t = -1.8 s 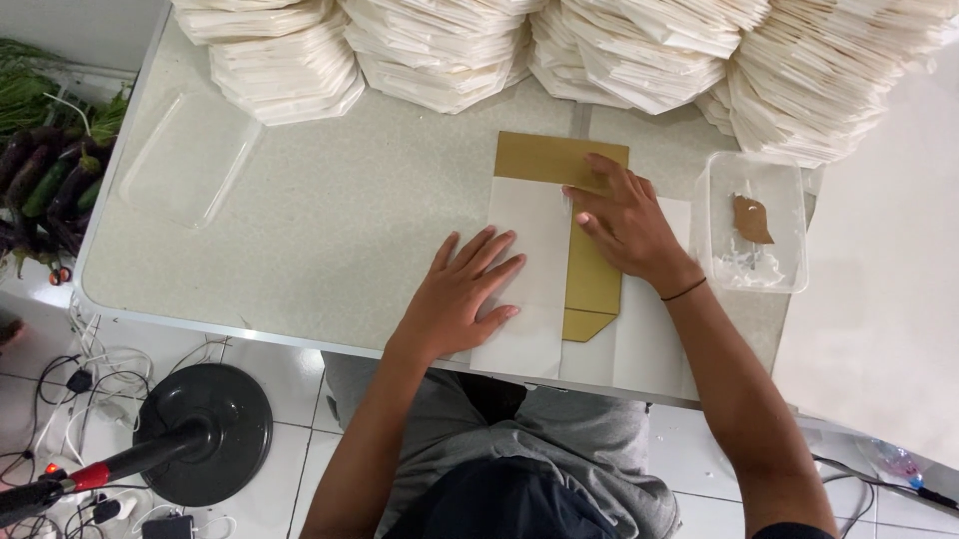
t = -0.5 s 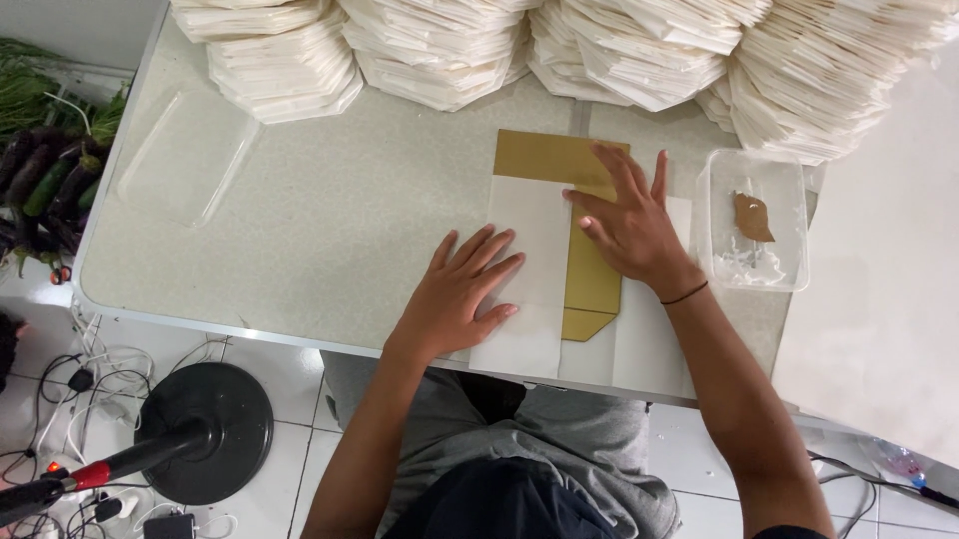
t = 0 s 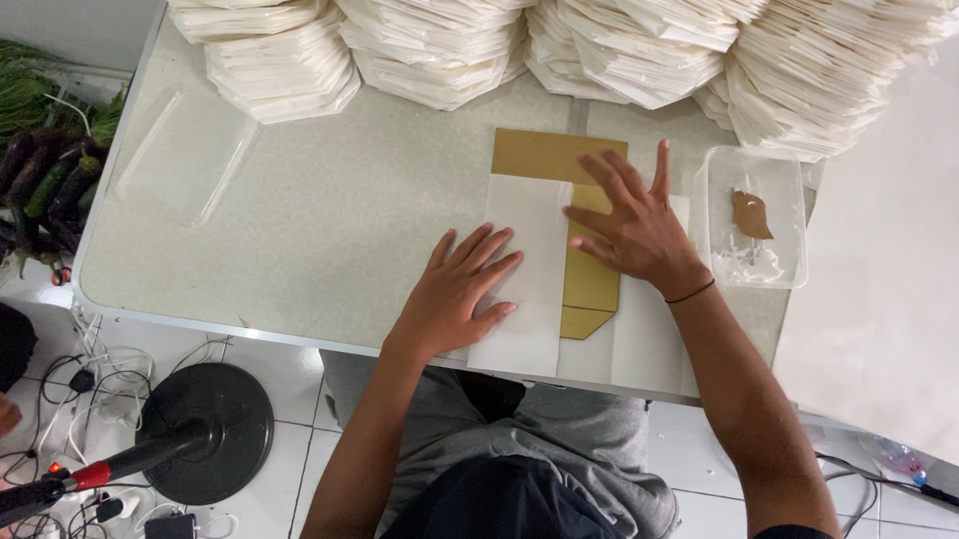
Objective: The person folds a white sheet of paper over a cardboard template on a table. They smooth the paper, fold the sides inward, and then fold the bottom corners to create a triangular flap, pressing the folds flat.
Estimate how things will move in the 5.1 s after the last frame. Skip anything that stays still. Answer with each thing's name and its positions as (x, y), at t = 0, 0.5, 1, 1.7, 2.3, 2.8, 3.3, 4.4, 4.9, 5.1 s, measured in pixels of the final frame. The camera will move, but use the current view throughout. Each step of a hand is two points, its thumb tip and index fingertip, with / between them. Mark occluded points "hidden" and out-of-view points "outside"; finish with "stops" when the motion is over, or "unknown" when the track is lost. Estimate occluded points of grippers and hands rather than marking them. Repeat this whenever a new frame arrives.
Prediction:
right hand: (567, 243)/(566, 217) (569, 251)/(566, 240) (578, 243)/(563, 247) (571, 239)/(563, 221) (560, 289)/(561, 270) (577, 269)/(578, 250) (689, 294)/(712, 248) (701, 279)/(707, 267) (700, 283)/(721, 282) (697, 289)/(729, 270)

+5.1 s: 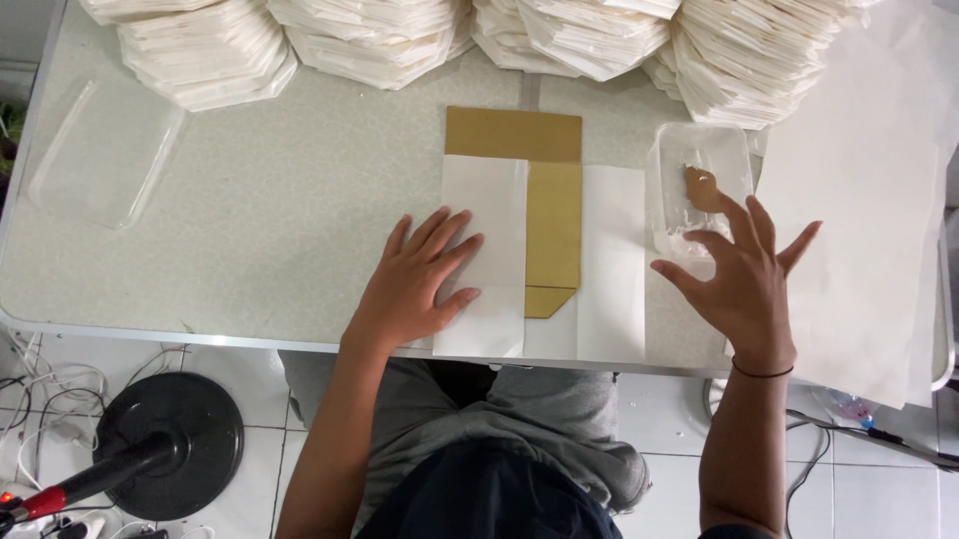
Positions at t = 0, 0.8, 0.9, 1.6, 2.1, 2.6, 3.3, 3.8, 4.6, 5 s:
right hand: (657, 268)/(687, 248) (787, 235)/(687, 230) (774, 227)/(676, 233) (692, 252)/(722, 249) (688, 251)/(715, 238) (689, 248)/(708, 236) (562, 230)/(537, 222) (537, 276)/(529, 262) (549, 251)/(533, 235) (557, 275)/(530, 263)

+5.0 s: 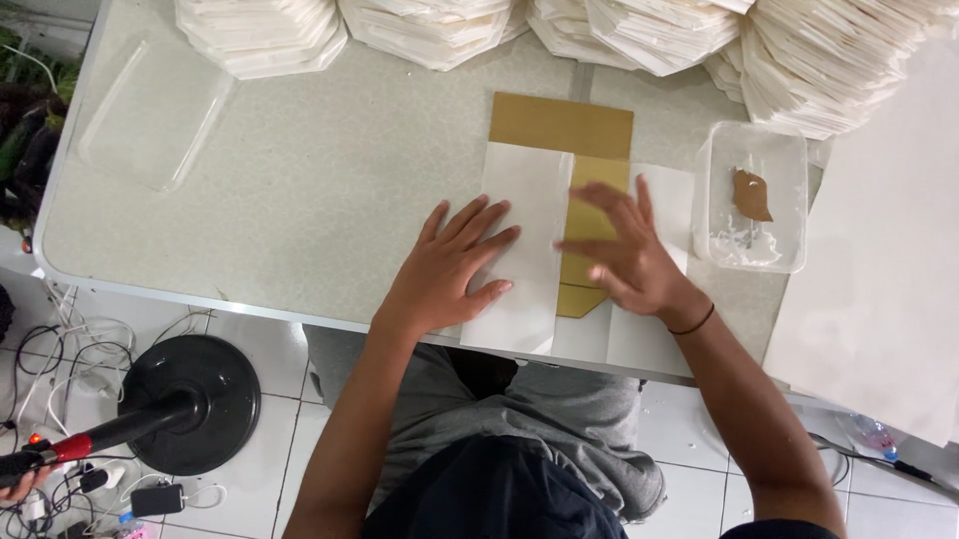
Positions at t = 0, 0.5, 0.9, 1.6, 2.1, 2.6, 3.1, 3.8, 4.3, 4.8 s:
right hand: (588, 276)/(559, 261) (577, 252)/(557, 231) (578, 270)/(553, 250) (564, 329)/(556, 305) (564, 325)/(550, 301) (565, 287)/(556, 261) (569, 311)/(556, 300) (559, 305)/(559, 286) (550, 310)/(560, 278) (557, 307)/(551, 269)

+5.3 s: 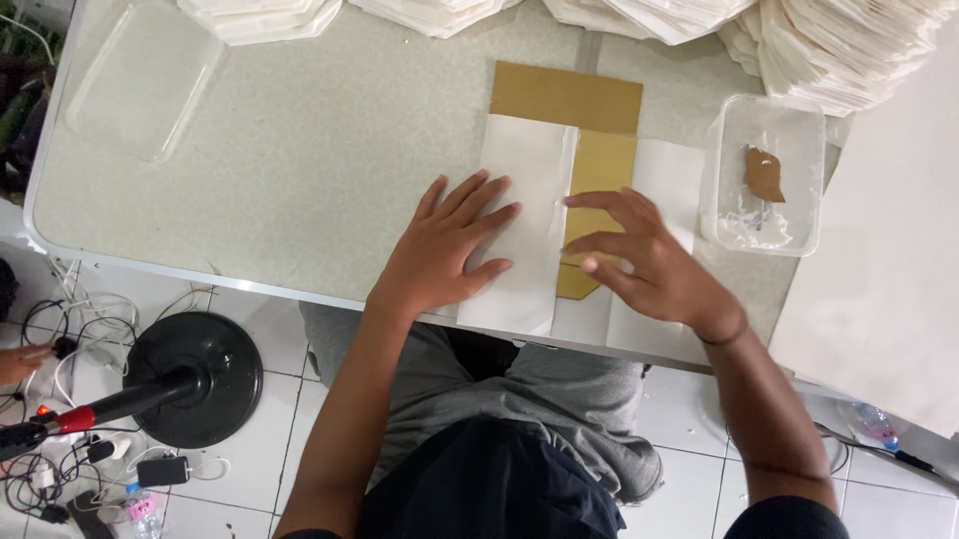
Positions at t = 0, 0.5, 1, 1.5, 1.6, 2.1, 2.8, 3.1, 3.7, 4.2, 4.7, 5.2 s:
white paper sheet: (565, 232) (570, 229) (569, 231) (569, 230) (569, 230) (570, 228) (579, 228) stops
right hand: (582, 262)/(563, 257) (536, 351)/(544, 306) (531, 346)/(541, 302) (527, 353)/(549, 313) (526, 370)/(547, 337) (523, 375)/(542, 338) (703, 289)/(754, 260) (723, 248)/(760, 209) (715, 230)/(733, 221) (735, 228)/(769, 194) (763, 226)/(745, 205) (776, 218)/(758, 231)

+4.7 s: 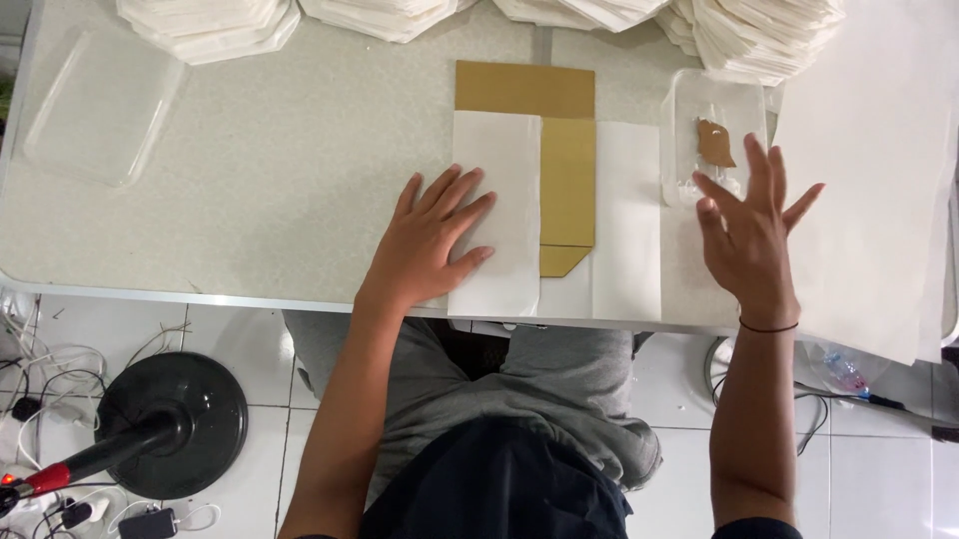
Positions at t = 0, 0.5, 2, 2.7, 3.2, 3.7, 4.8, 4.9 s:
right hand: (707, 200)/(690, 183) (718, 191)/(705, 207) (801, 216)/(708, 174) (530, 324)/(532, 294) (651, 262)/(641, 231) (527, 320)/(527, 300) (725, 211)/(724, 215) (723, 216)/(735, 195)

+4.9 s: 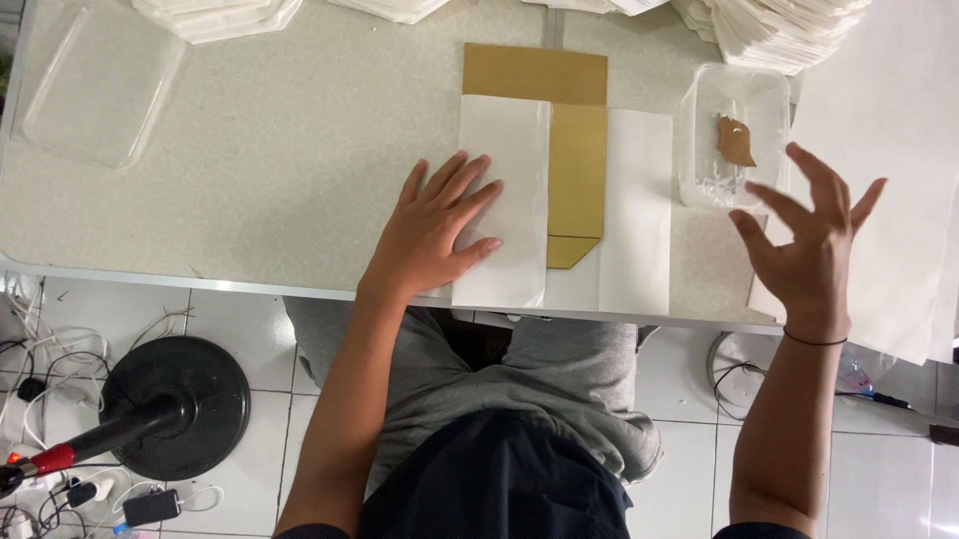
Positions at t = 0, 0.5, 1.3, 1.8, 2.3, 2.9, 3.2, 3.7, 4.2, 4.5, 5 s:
white paper sheet: (557, 207) (558, 208) (558, 209) (554, 213) (537, 216) (527, 213) (527, 218) (526, 216) (535, 207) stops
left hand: (496, 238)/(499, 186) (498, 238)/(500, 187) (497, 240)/(498, 187) (495, 249)/(496, 196) (489, 236)/(489, 199) (498, 236)/(494, 171) (500, 241)/(503, 173) (503, 242)/(506, 175) (508, 188)/(508, 143) stops
right hand: (733, 214)/(746, 192) (730, 160)/(720, 155) (724, 176)/(746, 167) (660, 268)/(709, 232) (638, 268)/(661, 235) (598, 180)/(605, 118) (554, 192)/(581, 124) (528, 200)/(552, 125) (522, 177)/(543, 100) (515, 187)/(530, 106) (511, 212)/(527, 137)

